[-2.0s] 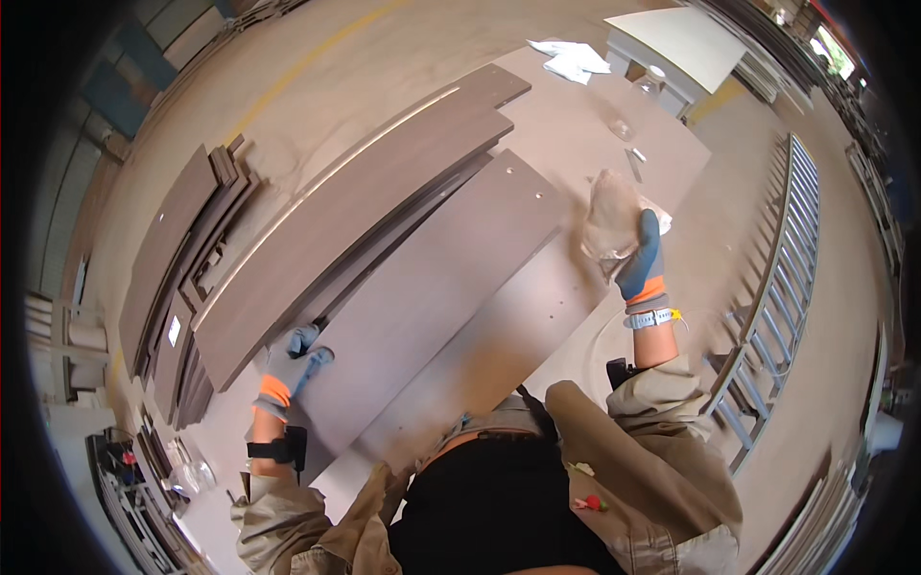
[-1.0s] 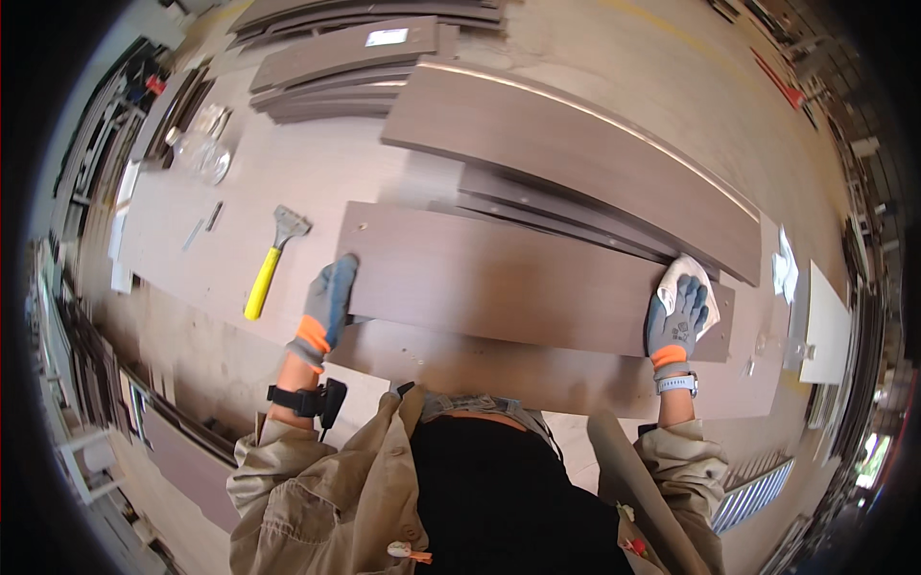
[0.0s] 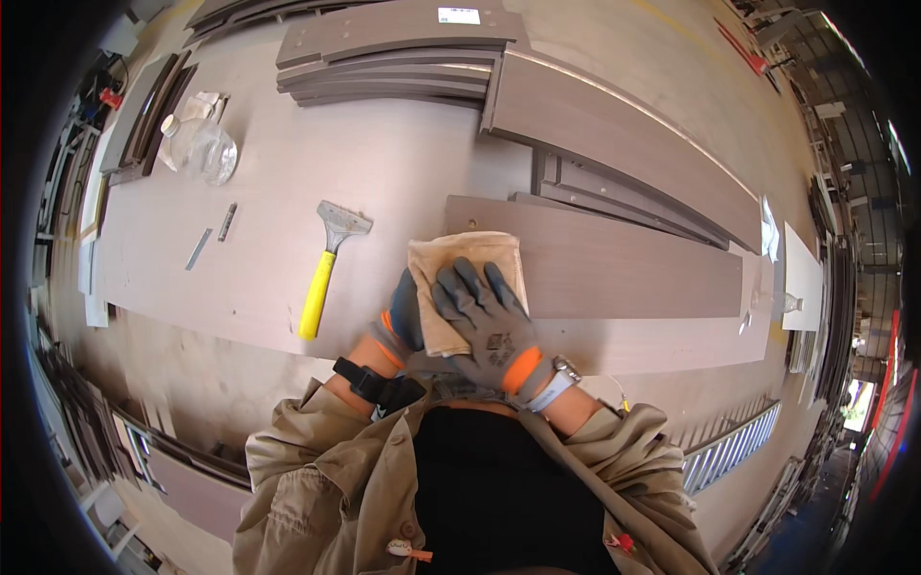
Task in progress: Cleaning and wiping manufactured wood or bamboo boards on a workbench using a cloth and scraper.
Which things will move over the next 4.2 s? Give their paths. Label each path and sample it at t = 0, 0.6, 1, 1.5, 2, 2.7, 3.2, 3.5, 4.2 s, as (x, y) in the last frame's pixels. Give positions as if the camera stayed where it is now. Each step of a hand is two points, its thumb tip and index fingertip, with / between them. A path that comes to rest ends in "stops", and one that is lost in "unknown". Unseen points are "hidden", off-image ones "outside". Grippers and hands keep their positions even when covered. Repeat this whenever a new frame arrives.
beige wiping cloth: (463, 285) (449, 289) (450, 279) (434, 279) (473, 293) (625, 285) (592, 272) (689, 279) (730, 298)
long plain brown board: (607, 266) (604, 262) (605, 260) (602, 258) (605, 266) (618, 282) (616, 273) (627, 273) (670, 281)
left hand: (465, 303)/(481, 269) (424, 251)/(465, 256) (419, 255)/(461, 255) (441, 264)/(483, 249) (417, 234)/(475, 247) (464, 251)/(479, 248) (421, 235)/(413, 225) (416, 206)/(399, 217) (608, 296)/(621, 227)
right hand: (441, 351)/(435, 288) (433, 352)/(424, 290) (437, 339)/(427, 275) (414, 337)/(412, 277) (451, 353)/(455, 302) (599, 299)/(623, 272) (565, 311)/(576, 272) (672, 292)/(689, 272) (717, 315)/(729, 300)

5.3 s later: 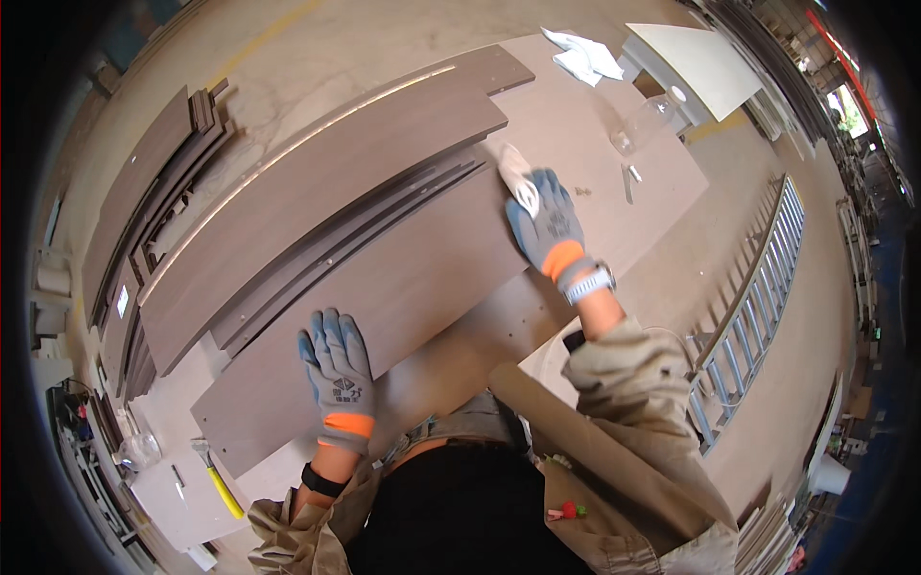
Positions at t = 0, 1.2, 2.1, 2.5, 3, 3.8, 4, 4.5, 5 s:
beige wiping cloth: (518, 180) (388, 264) (411, 241) (247, 366) (282, 373) (260, 437) (286, 410) (466, 371) (408, 355)
long plain brown board: (381, 299) (388, 290) (361, 325) (377, 315) (381, 307) (380, 324) (387, 321) (371, 331) (325, 308)
left hand: (354, 352)/(343, 318) (356, 355)/(345, 321) (233, 447)/(209, 452) (243, 450)/(257, 441) (218, 443)/(245, 432) (214, 440)/(237, 422) (211, 436)/(231, 421) (227, 460)/(229, 450) (201, 469)/(181, 446)
right hand: (513, 205)/(527, 179) (373, 291)/(366, 275) (396, 281)/(394, 230) (255, 413)/(235, 372) (295, 414)/(272, 370) (284, 476)/(253, 443) (305, 442)/(283, 419) (512, 350)/(487, 335) (404, 301)/(377, 295)

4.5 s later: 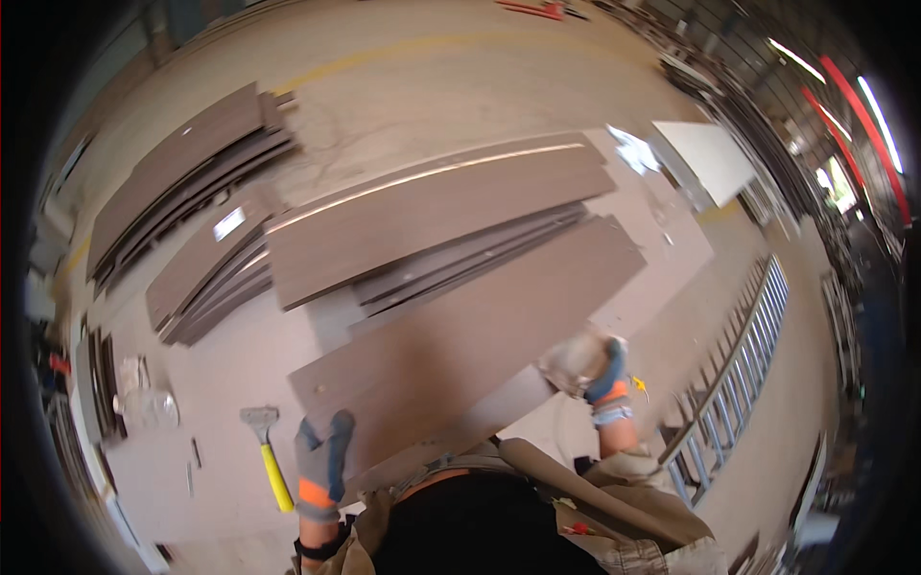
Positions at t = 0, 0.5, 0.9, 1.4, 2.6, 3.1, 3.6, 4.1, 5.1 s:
beige wiping cloth: (573, 361) (581, 314) (516, 281) (578, 344) (668, 252) (628, 246) (622, 256) (484, 306) (519, 265)
long plain brown board: (468, 338) (458, 299) (423, 216) (432, 203) (437, 191) stops
brown board with white label: hidden hidden (545, 272) (545, 272) (508, 306) (509, 301) (518, 297) (507, 300) (507, 303)
left hand: (344, 417)/(343, 408) (302, 424)/(282, 392) (233, 297)/(235, 285) (248, 269)/(239, 270) (420, 386)/(356, 367) (360, 373)/(359, 379) (342, 365)/(339, 374) (342, 365)/(334, 372) (354, 361)/(345, 372)
right hand: (612, 341)/(591, 332) (588, 275)/(563, 272) (535, 259)/(514, 257) (599, 324)/(583, 320) (671, 258)/(664, 245) (612, 234)/(613, 243) (612, 245)/(612, 246) (510, 305)/(501, 283) (492, 298)/(496, 277)

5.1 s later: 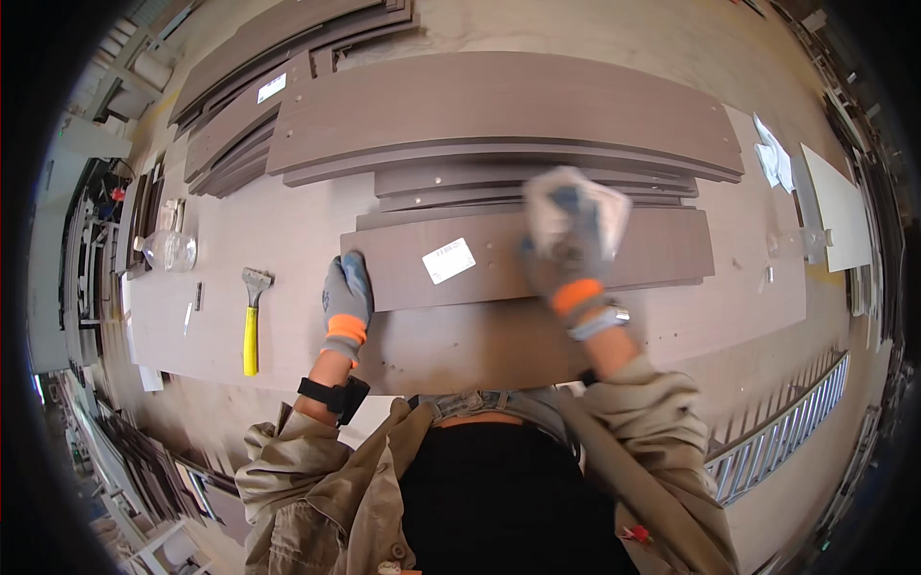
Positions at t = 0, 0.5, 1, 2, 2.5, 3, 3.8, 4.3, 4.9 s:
beige wiping cloth: (576, 213) (600, 214) (338, 268) (606, 271) (655, 240) (412, 228) (366, 240) (668, 270) (628, 310)
brown board with white label: (530, 253) (531, 255) (528, 253) (536, 264) (523, 259) (530, 252) (553, 251) (536, 252) (536, 252)
yellow-handled scraper: (252, 319) (252, 319) (252, 319) (252, 319) (252, 319) (252, 319) (252, 319) (252, 319) (282, 291)
left hand: (350, 258)/(346, 266) (350, 274)/(356, 265) (358, 303)/(358, 277) (354, 263)/(360, 247) (355, 267)/(352, 246) (366, 289)/(366, 286) (398, 314)/(392, 279) (313, 295)/(294, 277) (270, 316)/(268, 281)
right hand: (530, 239)/(544, 216) (557, 220)/(553, 187) (324, 308)/(319, 262) (558, 295)/(593, 268) (616, 253)/(642, 236) (389, 255)/(400, 224) (341, 272)/(351, 233) (699, 265)/(681, 237) (684, 333)/(663, 296)

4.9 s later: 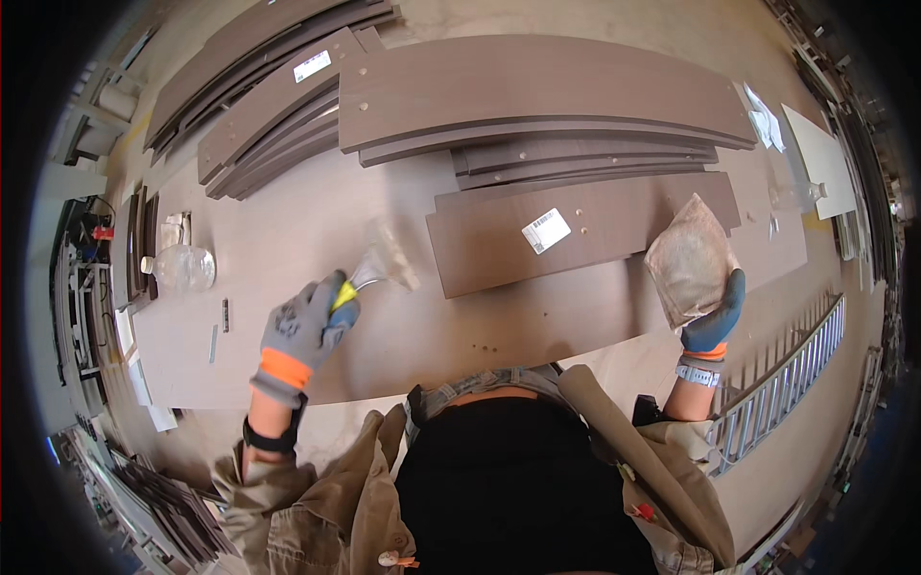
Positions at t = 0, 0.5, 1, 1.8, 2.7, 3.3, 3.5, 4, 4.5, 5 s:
beige wiping cloth: (691, 264) (699, 304) (717, 299) hidden (752, 301) (756, 316) (743, 306) (746, 254) (738, 291) (728, 294)
yellow-handled scraper: (354, 285) (390, 257) (461, 230) (544, 206) (685, 186) (729, 183) (601, 188) (382, 333) (378, 312) (443, 302)
left hand: (342, 315)/(334, 276) (366, 280)/(371, 241) (438, 251)/(432, 225) (517, 228)/(514, 197) (664, 190)/(660, 185) (708, 194)/(705, 178) (568, 202)/(588, 170) (363, 367)/(365, 325) (359, 335)/(364, 302) (419, 331)/(421, 296)
right hand: (739, 278)/(716, 250) (743, 318)/(721, 290) (760, 317)/(743, 290) unknown

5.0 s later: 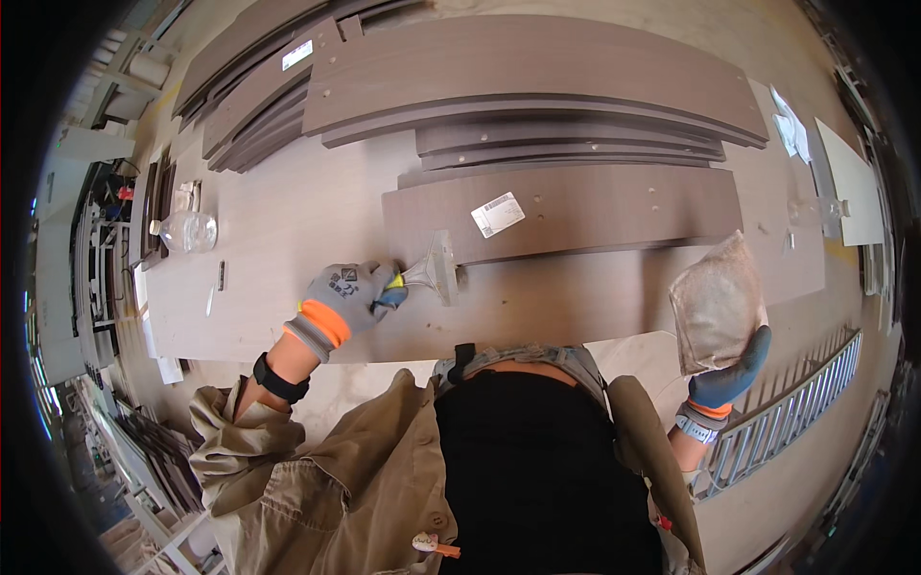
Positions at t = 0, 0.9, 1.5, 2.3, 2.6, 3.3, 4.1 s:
beige wiping cloth: (718, 306) (720, 324) (718, 319) (720, 326) (720, 332) (718, 339) (727, 337)
yellow-handled scraper: (404, 277) (428, 279) (429, 278) (452, 275) (493, 265) (637, 230) (747, 234)
left hand: (381, 303)/(387, 270) (404, 303)/(409, 264) (400, 301)/(407, 262) (425, 298)/(432, 260) (465, 284)/(459, 257) (607, 237)/(589, 224) (717, 236)/(701, 222)
right hand: (755, 335)/(753, 303) (761, 356)/(749, 323) (756, 349)/(750, 318) (760, 358)/(751, 324) (756, 360)/(751, 330) (749, 368)/(742, 340) (758, 367)/(746, 337)

